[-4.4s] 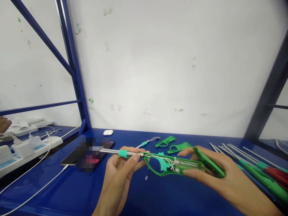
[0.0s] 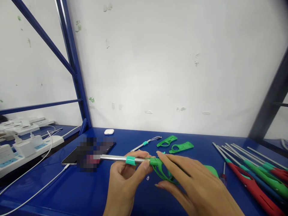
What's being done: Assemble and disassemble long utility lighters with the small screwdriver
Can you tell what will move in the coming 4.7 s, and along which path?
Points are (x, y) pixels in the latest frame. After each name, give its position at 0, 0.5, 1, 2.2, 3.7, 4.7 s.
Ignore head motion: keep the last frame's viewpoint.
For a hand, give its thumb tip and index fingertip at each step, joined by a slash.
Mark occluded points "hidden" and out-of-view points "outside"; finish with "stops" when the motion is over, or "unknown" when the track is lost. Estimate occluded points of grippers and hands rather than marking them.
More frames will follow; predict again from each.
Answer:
green long utility lighter: (158, 164) (154, 164) (154, 164) (145, 172) (140, 165) (140, 158)
left hand: (152, 160)/(149, 157) (150, 161)/(148, 156) (151, 162)/(149, 157) (145, 171)/(142, 169) (149, 168)/(149, 164) (135, 150)/(143, 148)
right hand: (165, 184)/(159, 156) (162, 180)/(155, 155) (159, 179)/(154, 155) (186, 175)/(179, 165) (154, 183)/(158, 186) (149, 163)/(146, 193)

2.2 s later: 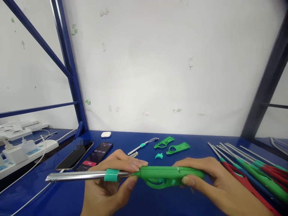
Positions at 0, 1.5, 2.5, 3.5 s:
green long utility lighter: (142, 174) (137, 167) (137, 160) (133, 165)
left hand: (141, 173)/(138, 172) (145, 171)/(146, 166) (132, 153)/(140, 150) (139, 163)/(142, 169)
right hand: (182, 176)/(175, 166) (151, 185)/(155, 188) (145, 165)/(143, 196) unknown

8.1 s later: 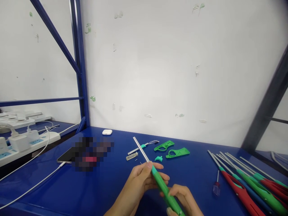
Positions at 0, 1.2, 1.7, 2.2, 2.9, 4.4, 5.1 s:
green long utility lighter: (158, 179) hidden (145, 204) (142, 193) stops
small purple and red screwdriver: (217, 184) (217, 184) (217, 184) (203, 175) (189, 164) (195, 160) (196, 159)
left hand: (153, 159)/(162, 168) (126, 161)/(130, 164) (141, 208)/(152, 201) (132, 170)/(145, 172) (138, 173)/(142, 181) (161, 174)/(154, 184) (163, 176)/(162, 184)

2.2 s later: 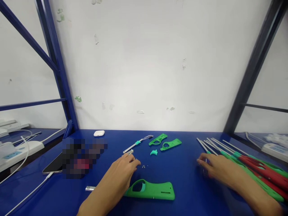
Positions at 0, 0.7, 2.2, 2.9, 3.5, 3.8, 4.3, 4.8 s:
small purple and red screwdriver: (195, 162) (182, 155) (186, 150) (187, 149) (190, 149) (190, 151) (191, 154) (189, 170)
left hand: (129, 168)/(142, 167) (135, 170)/(139, 177) (157, 168)/(151, 179) (158, 169)/(158, 177) (169, 181)/(165, 198) (169, 183)/(169, 187) (166, 180)/(172, 183) (167, 184)/(173, 190)

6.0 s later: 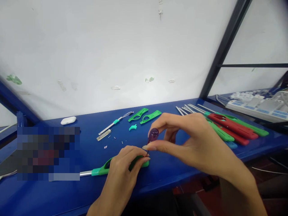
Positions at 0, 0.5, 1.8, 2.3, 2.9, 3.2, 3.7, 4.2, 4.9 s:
green long utility lighter: (104, 170) (106, 168) (102, 173) (99, 174) stops
small purple and red screwdriver: (151, 140) (150, 136) (149, 143) (147, 141) (142, 140) (141, 144) (140, 142) (139, 146) (139, 143)
left hand: (145, 156)/(149, 158) (145, 154)/(149, 157) (144, 165)/(147, 157) stops
right hand: (146, 146)/(152, 140) (144, 140)/(149, 133) (145, 137)/(132, 129) (151, 132)/(134, 133) (144, 131)/(128, 131) (143, 133)/(129, 136) (143, 139)/(127, 137) (137, 141)/(130, 144) (142, 136)/(127, 134)

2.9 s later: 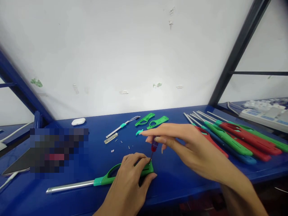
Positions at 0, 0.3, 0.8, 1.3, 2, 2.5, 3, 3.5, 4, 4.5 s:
small purple and red screwdriver: (153, 148) (153, 152) (151, 149) (150, 154) (150, 151) (151, 147) (157, 152) (154, 146) (148, 154) (150, 151)
right hand: (156, 138)/(140, 138) (154, 141)/(141, 143) (153, 146)/(138, 144) (147, 149)/(141, 151) (153, 143)/(139, 141) (151, 141)/(149, 141) (146, 136)/(169, 149) (140, 150)/(152, 157) (144, 153)/(137, 156) (141, 143)/(157, 151)

